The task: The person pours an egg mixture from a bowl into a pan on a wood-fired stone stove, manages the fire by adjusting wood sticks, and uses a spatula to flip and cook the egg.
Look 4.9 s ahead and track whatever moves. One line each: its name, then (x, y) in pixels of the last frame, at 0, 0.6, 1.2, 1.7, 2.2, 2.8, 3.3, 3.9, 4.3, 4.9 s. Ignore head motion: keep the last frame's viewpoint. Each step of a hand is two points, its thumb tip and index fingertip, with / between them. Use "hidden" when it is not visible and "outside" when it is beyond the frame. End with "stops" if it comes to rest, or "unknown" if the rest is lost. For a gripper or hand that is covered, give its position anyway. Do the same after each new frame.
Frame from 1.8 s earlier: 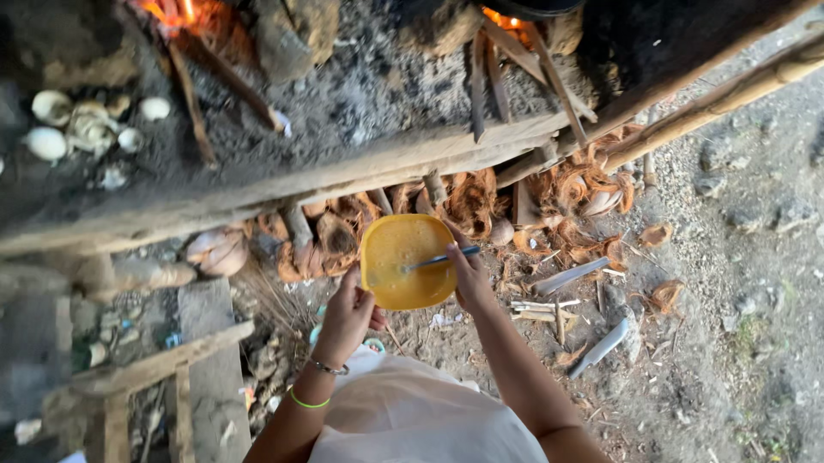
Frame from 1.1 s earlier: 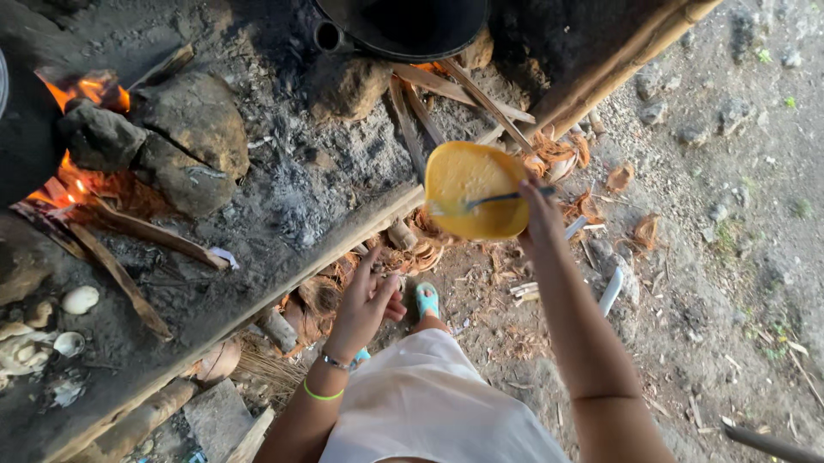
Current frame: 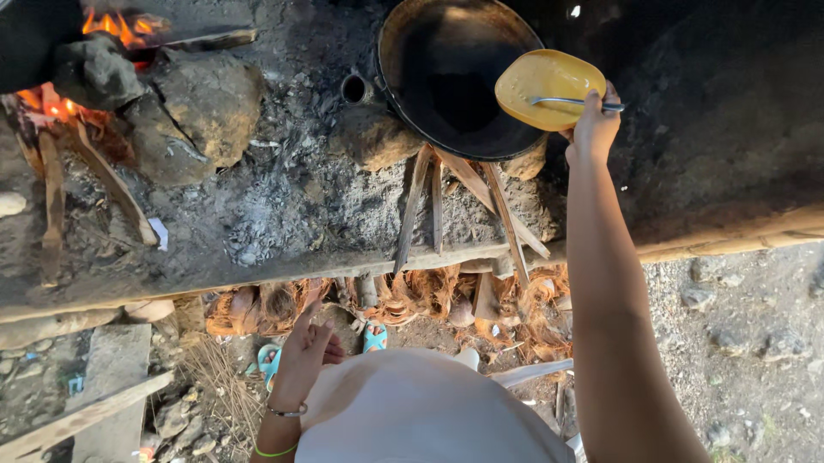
yellow plastic bowl: (550, 90) (555, 69) (558, 73) (534, 61) (520, 42) (500, 30) (495, 51) (482, 33) (473, 26) (489, 26)
metal fork: (574, 102) (577, 80) (581, 81) (553, 69) (535, 49) (513, 40) (509, 48) (520, 59) (523, 69) (529, 42)
left hand: (328, 325)/(318, 303) (341, 322)/(329, 301) (348, 317)/(335, 298) (343, 320)/(328, 298) (332, 325)/(316, 303) (363, 270)/(345, 241) (460, 44)/outside (440, 17)/(441, 12) (430, 6)/outside (449, 0)/outside
right hand: (596, 91)/(602, 77) (600, 67)/(606, 53) (605, 68)/(615, 55) (576, 51)/(587, 36) (558, 31)/(579, 14) (517, 20)/outside (505, 50)/(504, 6) (553, 53)/(537, 54) (534, 74)/(531, 69) (549, 67)/(544, 55)

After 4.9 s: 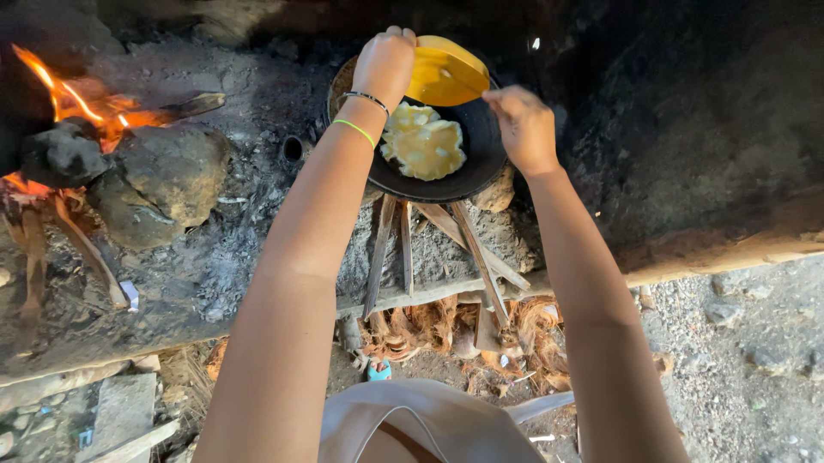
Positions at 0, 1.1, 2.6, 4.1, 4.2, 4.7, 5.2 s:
yellow plastic bowl: (444, 71) (441, 53) (464, 68) (451, 53) (449, 55) (453, 47) (456, 43)
metal fork: (474, 87) (475, 95) (460, 96) (505, 91) (516, 76) (476, 100) (440, 124)
left hand: (403, 52)/(406, 42) (397, 38)/(396, 35) (420, 55)/(421, 44) (403, 39)/(403, 35) (400, 41)/(400, 37) (406, 38)/(405, 34) (421, 20)/(419, 29)
right hand: (498, 108)/(489, 98) (509, 116)/(497, 104) (475, 117)/(466, 105) (532, 112)/(522, 104) (538, 109)/(530, 97) (500, 126)/(498, 117) (444, 150)/(446, 140)

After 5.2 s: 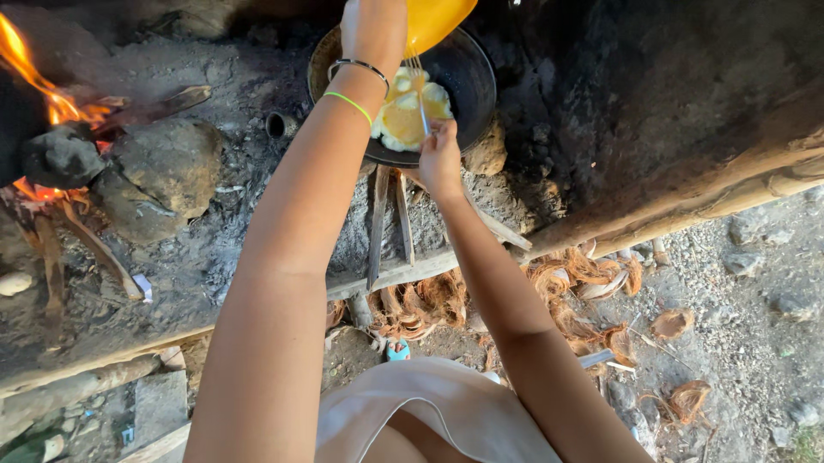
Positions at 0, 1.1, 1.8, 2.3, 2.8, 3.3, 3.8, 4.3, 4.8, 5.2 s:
yellow plastic bowl: (431, 21) (449, 39) (438, 33) (432, 27) (384, 2) (179, 187) outside outside outside outside
metal fork: (422, 105) (475, 81) (458, 84) (466, 85) (474, 86) (385, 69) outside outside outside hidden
left hand: outside/(393, 10) (406, 34)/(406, 17) (407, 32)/(405, 14) (403, 29)/(401, 13) (353, 34)/(347, 32) (219, 208)/(248, 231) outside outside outside outside
right hand: (429, 133)/(430, 121) (500, 101)/(488, 88) (490, 104)/(476, 92) (496, 107)/(483, 95) (497, 102)/(488, 96) (428, 96)/(412, 82) outside outside outside (144, 452)/(146, 433)

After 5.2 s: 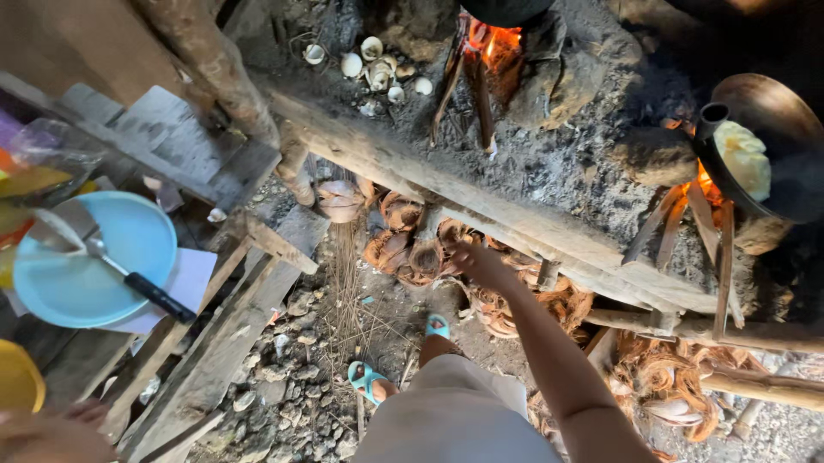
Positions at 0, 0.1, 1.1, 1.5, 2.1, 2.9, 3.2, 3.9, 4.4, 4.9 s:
yellow plastic bowl: (15, 382) (74, 330) stops
straight brown firewood stick: (447, 87) (447, 87) (447, 87) (447, 87) (501, 83) (492, 85) stops
curved brown firewood stick: (483, 105) (483, 105) (498, 109) (506, 113) (508, 109) stops
charred flat firewood stick: (599, 77) (599, 77) (599, 77) (599, 77) (599, 77) (601, 77) (594, 93) (581, 92) (577, 78) (570, 81)
left hand: (52, 404)/(78, 396) (156, 334)/(182, 335) (416, 179)/(401, 176) (436, 128)/(426, 126) (437, 117)/(430, 117) (491, 105)/(482, 105) (502, 112)/(490, 111) (506, 113)/(494, 115) (506, 110)/(493, 113) (504, 115)/(491, 120)
right hand: (453, 260)/(450, 249) (485, 214)/(483, 209) (485, 136)/(501, 138) (507, 119)/(518, 116) (494, 96)/(499, 104) (643, 75)/(647, 75) (638, 88)/(635, 77) (622, 81)/(616, 75) (609, 75)/(603, 67) (597, 77)/(595, 70)

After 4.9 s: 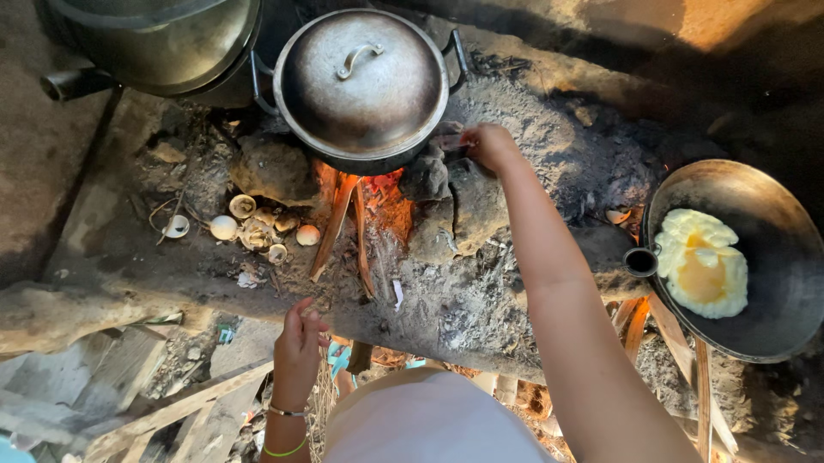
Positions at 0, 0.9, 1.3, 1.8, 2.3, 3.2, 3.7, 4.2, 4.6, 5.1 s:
left hand: (315, 313)/(314, 302) (318, 318)/(315, 305) (310, 349)/(304, 335) (285, 396)/(275, 382) outside outside outside outside outside outside/(460, 438)
right hand: (470, 153)/(466, 144) (459, 136)/(450, 134) (506, 116)/(503, 115) (399, 278)/(385, 256) (281, 384)/(269, 372) outside outside outside outside (614, 401)/(620, 401)

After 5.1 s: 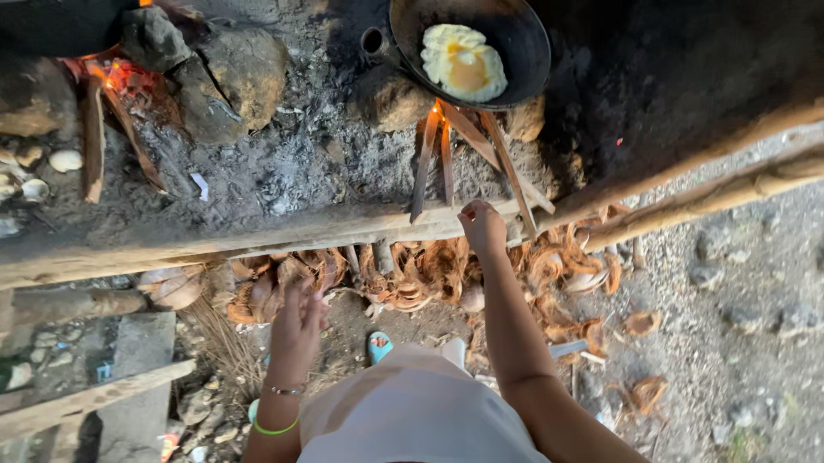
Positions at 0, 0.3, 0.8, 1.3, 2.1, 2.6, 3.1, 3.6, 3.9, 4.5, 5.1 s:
long thin wooden stick: (509, 174) (512, 150) (511, 150) (459, 154) (420, 142) stops
short wooden stick: (447, 163) (447, 163) (447, 163) (448, 153) (450, 136) (455, 138) (455, 138) (459, 143) stops
dark-tipped wooden stick: (424, 167) (424, 167) (424, 167) (424, 167) (424, 167) (424, 167) (424, 167) (433, 156) (435, 155) (430, 150) (430, 150)
left hand: (321, 294)/(315, 278) (326, 289)/(317, 278) (351, 275)/(339, 265) (346, 279)/(338, 269) (332, 288)/(325, 278) (332, 291)/(320, 281) (331, 291)/(319, 281) (335, 288)/(324, 277) (331, 295)/(321, 283) (327, 301)/(316, 289) (327, 302)/(315, 290)
right hand: (461, 216)/(467, 215) (509, 180)/(510, 179) (516, 189)/(526, 174) (445, 175)/(453, 168) (447, 160)/(470, 146) (460, 156)/(465, 151) (455, 154)/(472, 146) (423, 188)/(439, 178) (430, 187)/(444, 177) (423, 185)/(436, 178) (421, 174)/(428, 174)

